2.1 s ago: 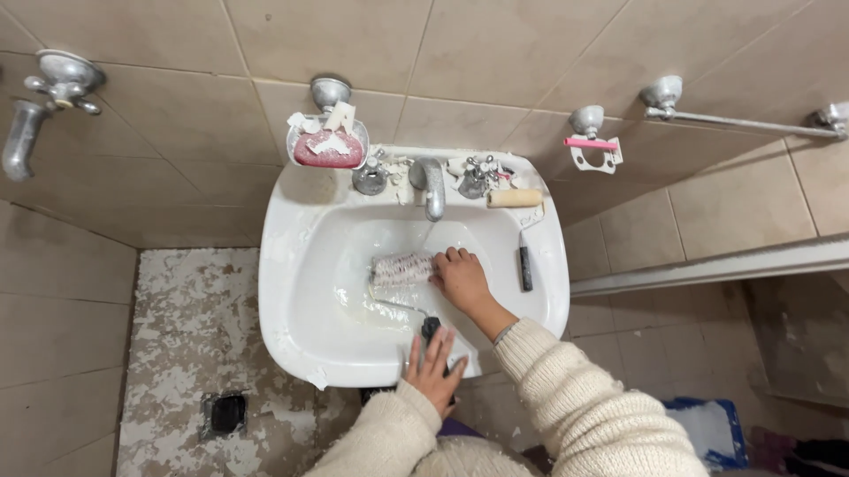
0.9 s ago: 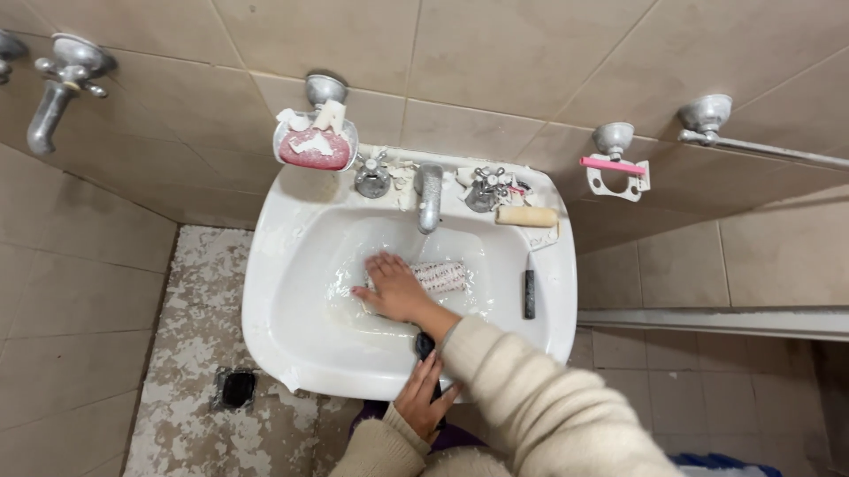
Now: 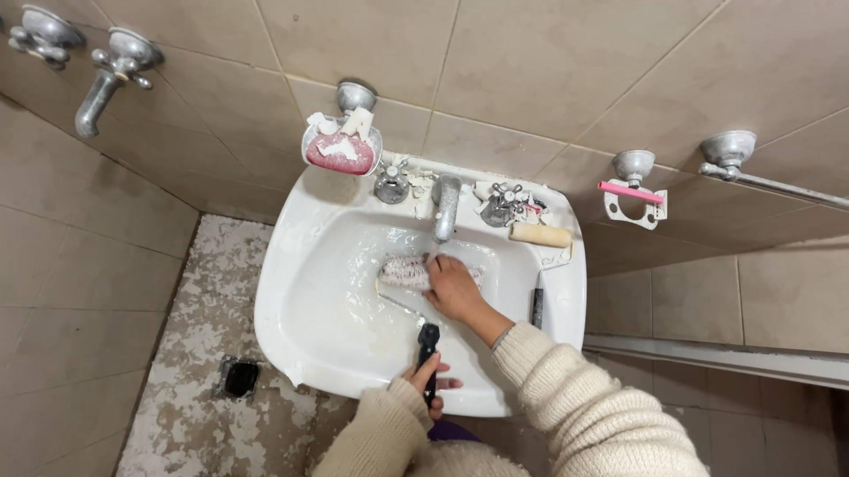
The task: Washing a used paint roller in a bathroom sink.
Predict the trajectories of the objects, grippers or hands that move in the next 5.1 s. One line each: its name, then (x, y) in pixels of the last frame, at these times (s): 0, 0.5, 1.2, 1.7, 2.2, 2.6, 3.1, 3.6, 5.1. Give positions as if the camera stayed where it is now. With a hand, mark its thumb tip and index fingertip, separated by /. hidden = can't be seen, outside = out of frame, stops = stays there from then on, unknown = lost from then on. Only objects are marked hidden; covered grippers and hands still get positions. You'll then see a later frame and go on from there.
large paint roller with black handle: (428, 334) (420, 341) (410, 359) (394, 338) (388, 342) (382, 339) (390, 342) (383, 334) (378, 335)
left hand: (437, 357)/(443, 369) (429, 372)/(428, 375) (410, 393)/(407, 396) (397, 376)/(397, 382) (384, 376)/(383, 381) (375, 375)/(377, 379) (383, 379)/(387, 382) (369, 367)/(378, 369) (368, 376)/(381, 371)
right hand: (427, 295)/(428, 259) (401, 274)/(419, 264) (402, 245)/(404, 250) (383, 253)/(384, 236) (400, 242)/(407, 256) (404, 238)/(409, 239) (379, 255)/(408, 238) (402, 241)/(414, 250) (374, 248)/(392, 237)

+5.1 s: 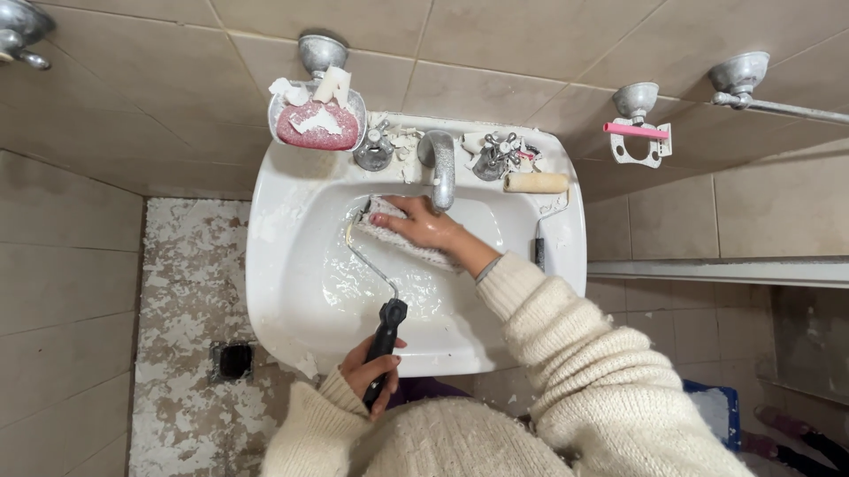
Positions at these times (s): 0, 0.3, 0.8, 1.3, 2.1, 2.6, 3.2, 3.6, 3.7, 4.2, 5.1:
large paint roller with black handle: (394, 311) (401, 302) (412, 323) (406, 317) (410, 316) (408, 305) (410, 309) (404, 308) (405, 306) (388, 313) (390, 307)
left hand: (395, 356)/(403, 347) (404, 350)/(410, 337) (415, 372)/(419, 361) (406, 365)/(412, 356) (411, 367)/(415, 354) (413, 358)/(417, 342) (410, 362)/(416, 344) (403, 360)/(408, 341) (402, 359)/(408, 339) (386, 367)/(393, 345) (385, 361)/(394, 340)
right hand: (373, 221)/(385, 204) (374, 231)/(380, 197) (399, 200)/(401, 207) (376, 237)/(391, 207) (386, 263)/(387, 204) (384, 231)/(396, 193) (373, 222)/(389, 195) (389, 196)/(399, 208) (381, 207)/(393, 209) (372, 223)/(396, 196) (398, 189)/(406, 209)

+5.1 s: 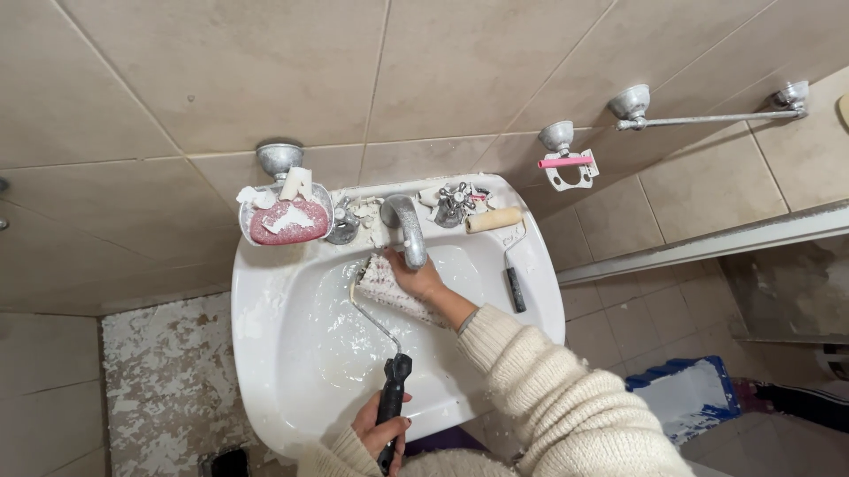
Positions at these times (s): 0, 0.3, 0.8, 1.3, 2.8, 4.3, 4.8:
left hand: (408, 422)/(410, 399) (405, 414)/(408, 393) (402, 415)/(407, 394) (396, 416)/(401, 392) (394, 418)/(402, 394) (420, 409)/(419, 383) (428, 406)/(427, 377)
right hand: (380, 251)/(390, 267) (370, 287)/(382, 248) (379, 291)/(385, 255) (382, 256)/(382, 248) (375, 251)/(376, 255) (375, 292)/(379, 269) (389, 297)/(389, 272)

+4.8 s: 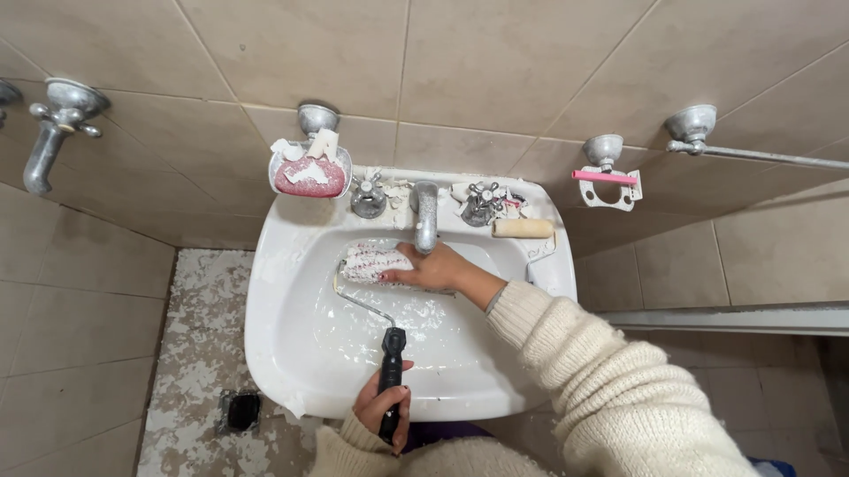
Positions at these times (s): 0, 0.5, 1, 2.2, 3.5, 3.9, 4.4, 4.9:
large paint roller with black handle: (394, 339) (394, 347) (390, 345) (388, 335) (411, 354) (418, 351) (420, 357) (423, 363)
left hand: (398, 390)/(407, 365) (405, 400)/(406, 370) (402, 395)/(404, 366) (403, 388)/(404, 358) (421, 409)/(422, 376) (425, 404)/(427, 374) (427, 417)/(426, 381) (429, 425)/(433, 389)
right hand: (387, 275)/(397, 255) (398, 249)/(389, 248) (404, 248)/(402, 249) (386, 271)/(397, 242) (378, 249)/(391, 259) (392, 249)/(409, 260) (389, 248)/(388, 253) (377, 269)/(390, 260)

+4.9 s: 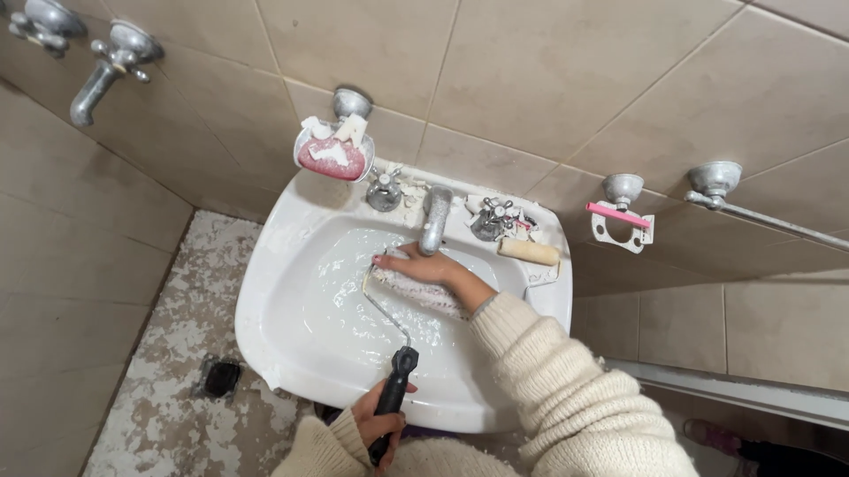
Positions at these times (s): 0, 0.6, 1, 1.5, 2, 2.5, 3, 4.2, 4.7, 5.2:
large paint roller with black handle: (405, 359) (402, 352) (405, 357) (401, 353) (375, 330) (357, 321) (350, 324) (335, 320) (348, 324) (338, 320)
left hand: (398, 421)/(409, 387) (395, 413)/(405, 380) (395, 416)/(406, 384) (389, 411)/(402, 381) (359, 382)/(378, 358) (341, 369)/(363, 347) (332, 374)/(354, 348) (323, 385)/(343, 353) (325, 383)/(347, 351) (318, 374)/(340, 343)
right hand: (379, 258)/(393, 253) (383, 263)/(399, 261) (382, 270)/(406, 253) (385, 254)/(400, 263) (382, 277)/(396, 232) (372, 258)/(391, 231) (389, 240)/(403, 253) (373, 250)/(387, 241) (362, 268)/(393, 243) (386, 243)/(395, 250)

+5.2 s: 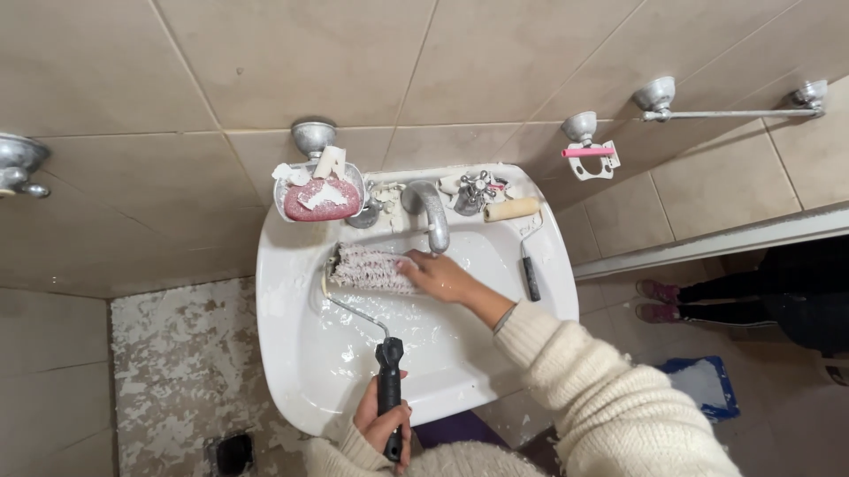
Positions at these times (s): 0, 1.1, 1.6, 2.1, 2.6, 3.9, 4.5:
large paint roller with black handle: (390, 351) (383, 345) (392, 335) (391, 343) (389, 349) (401, 390) (410, 414)
left hand: (402, 409)/(401, 371) (396, 403)/(400, 370) (414, 391)/(414, 360) (419, 400)/(413, 365) (420, 408)/(408, 369) (435, 449)/(418, 400) (454, 472)/(422, 426)
right hand: (401, 259)/(404, 260) (396, 294)/(401, 251) (409, 261)/(404, 237) (418, 239)/(410, 258) (413, 239)/(404, 262) (477, 274)/(467, 245) (467, 163)/(476, 180)

